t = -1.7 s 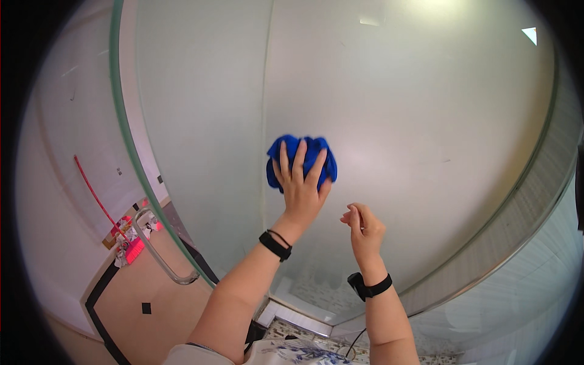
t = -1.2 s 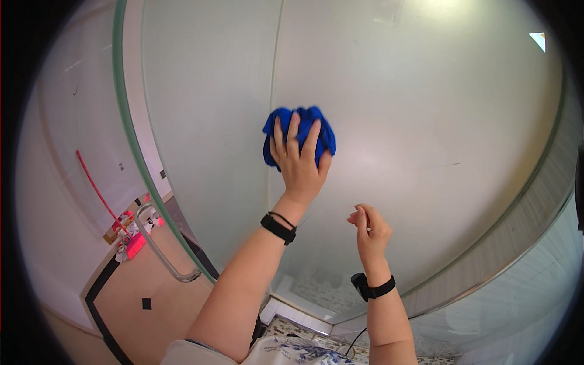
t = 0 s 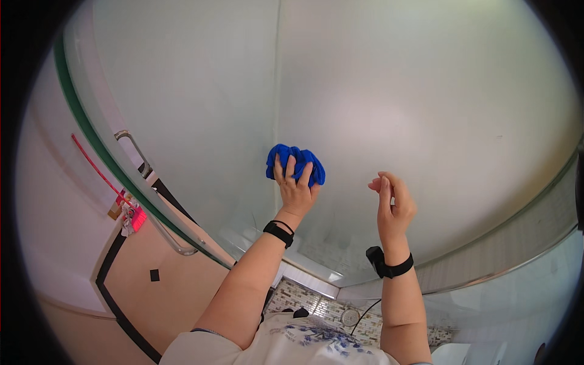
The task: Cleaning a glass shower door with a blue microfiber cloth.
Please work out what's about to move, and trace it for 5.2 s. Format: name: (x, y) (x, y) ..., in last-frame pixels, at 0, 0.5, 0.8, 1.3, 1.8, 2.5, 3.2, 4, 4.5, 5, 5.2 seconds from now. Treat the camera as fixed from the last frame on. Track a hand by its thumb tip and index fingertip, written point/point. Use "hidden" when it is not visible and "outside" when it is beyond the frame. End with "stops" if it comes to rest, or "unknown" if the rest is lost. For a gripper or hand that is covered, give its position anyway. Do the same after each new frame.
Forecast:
blue microfiber cloth: (296, 165) (295, 185) (338, 137) (325, 194) (382, 150) (363, 200) (389, 209) (430, 202) (439, 203) (434, 218) (411, 233)
left hand: (322, 177)/(314, 163) (314, 197)/(306, 177) (363, 162)/(372, 140) (343, 212)/(353, 201) (391, 176)/(418, 169) (372, 218)/(392, 217) (396, 228)/(412, 226) (438, 219)/(454, 217) (443, 221)/(462, 220) (441, 236)/(455, 231) (417, 249)/(429, 246)
right hand: (387, 178)/(383, 175) (392, 212)/(387, 210) (399, 219)/(391, 219) (396, 219)/(389, 218) (397, 224)/(391, 222) (395, 230)/(390, 228) (399, 238)/(394, 236) (405, 259)/(400, 257) (404, 271)/(398, 270) (431, 281)/(427, 277) (438, 285)/(433, 281)

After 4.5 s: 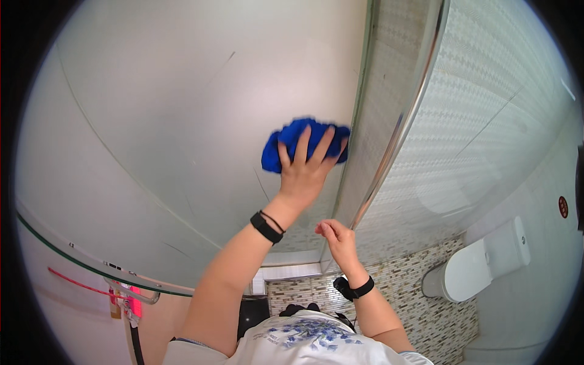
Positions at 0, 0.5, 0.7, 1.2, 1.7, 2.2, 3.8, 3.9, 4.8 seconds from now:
blue microfiber cloth: (305, 144) (319, 159) (314, 185) (369, 157) (348, 208) (346, 236) (312, 211) (311, 213) (288, 198)
left hand: (324, 158)/(343, 144) (340, 171)/(350, 159) (332, 197)/(341, 187) (385, 171)/(368, 131) (374, 229)/(349, 200) (356, 237)/(341, 220) (326, 222)/(335, 211) (324, 225)/(334, 214) (297, 203)/(314, 197)
right hand: (326, 225)/(322, 227) (353, 221)/(347, 220) (361, 222)/(355, 221) (387, 217)/(378, 215) (389, 227)/(382, 225) unknown

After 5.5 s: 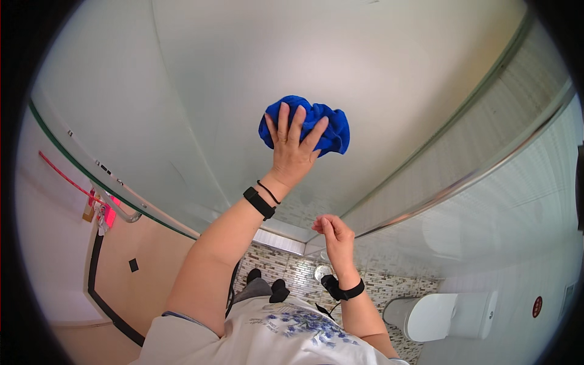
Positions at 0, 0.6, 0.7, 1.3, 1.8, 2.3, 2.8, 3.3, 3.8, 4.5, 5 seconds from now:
blue microfiber cloth: (304, 126) (287, 173) (283, 162) (265, 164) (244, 126) (240, 159) (224, 131) (236, 183) (242, 184) (256, 192) (278, 167)
left hand: (319, 145)/(331, 125) (302, 184)/(296, 163) (302, 171)/(289, 147) (284, 171)/(266, 153) (263, 132)/(233, 114) (254, 161)/(229, 151) (239, 132)/(212, 122) (243, 184)/(226, 184) (236, 175)/(237, 175) (253, 187)/(256, 189) (268, 166)/(261, 179)
right hand: (327, 220)/(322, 220) (320, 221)/(316, 223) (318, 218)/(314, 220) (309, 192)/(305, 195) (293, 187)/(290, 190) (286, 190)/(283, 194) (281, 194)/(278, 197) (278, 215)/(275, 218) (261, 209)/(262, 202) (268, 201)/(265, 193) (275, 179)/(286, 169)

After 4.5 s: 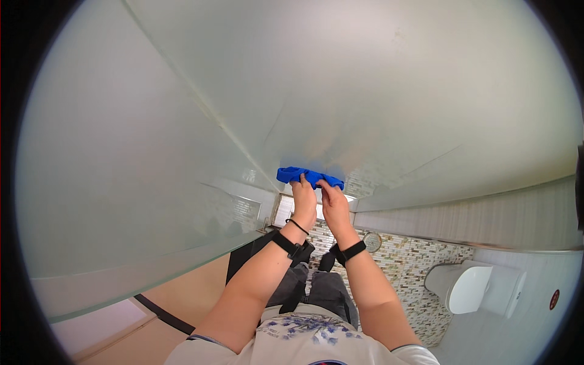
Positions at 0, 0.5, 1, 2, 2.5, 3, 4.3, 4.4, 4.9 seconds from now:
blue microfiber cloth: (310, 178) (351, 163) (344, 185) (374, 190) (403, 187) (387, 195) (415, 218) (437, 219) (404, 216)
left hand: (305, 173)/(308, 172) (337, 162)/(325, 174) (334, 181)/(330, 187) (371, 185)/(361, 199) (399, 181)/(389, 197) (385, 189)/(372, 204) (414, 214)/(411, 195) (436, 221)/(439, 200) (401, 208)/(402, 201)
right hand: (328, 190)/(323, 181) (350, 181)/(364, 168) (350, 193)/(357, 186) (373, 197)/(384, 194) (406, 196)/(417, 191) (391, 201)/(401, 197) (406, 236)/(420, 231) (417, 243)/(433, 234) (400, 236)/(405, 222)

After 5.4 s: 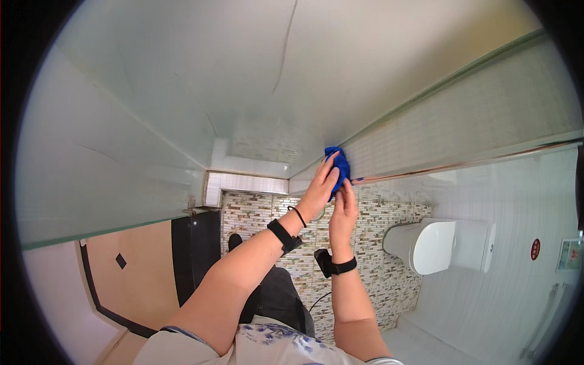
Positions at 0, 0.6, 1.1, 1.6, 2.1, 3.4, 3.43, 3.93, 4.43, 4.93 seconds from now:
blue microfiber cloth: (338, 170) (353, 165) (359, 156) (342, 158) (320, 162) (323, 138) (322, 134) (311, 124) (299, 126) (277, 120)
left hand: (340, 170)/(341, 155) (367, 199)/(353, 151) (350, 167)/(352, 149) (349, 170)/(340, 144) (321, 173)/(316, 155) (321, 143)/(332, 144) (323, 134)/(338, 139) (325, 138)/(336, 131) (308, 132)/(323, 134) (292, 124)/(298, 120)
right hand: (342, 193)/(347, 180) (360, 202)/(365, 186) (353, 198)/(367, 186) (338, 200)/(348, 193) (326, 192)/(329, 186) (324, 188)/(324, 182) (324, 188)/(324, 182) (313, 185)/(312, 179) (305, 179)/(317, 168) (307, 180)/(319, 168)

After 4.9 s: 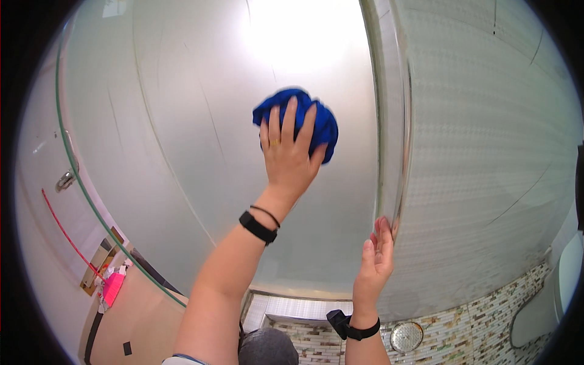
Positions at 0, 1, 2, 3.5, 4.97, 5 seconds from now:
blue microfiber cloth: (296, 125) (258, 161) (233, 186) (183, 151) (251, 235) (253, 238)
left hand: (322, 142)/(317, 110) (283, 171)/(264, 145) (253, 189)/(228, 173) (194, 148)/(172, 142) (271, 239)/(248, 224) (275, 243)/(252, 228)
right hand: (373, 242)/(388, 220) (370, 240)/(389, 218) (330, 247)/(330, 238) (323, 245)/(317, 243) stops

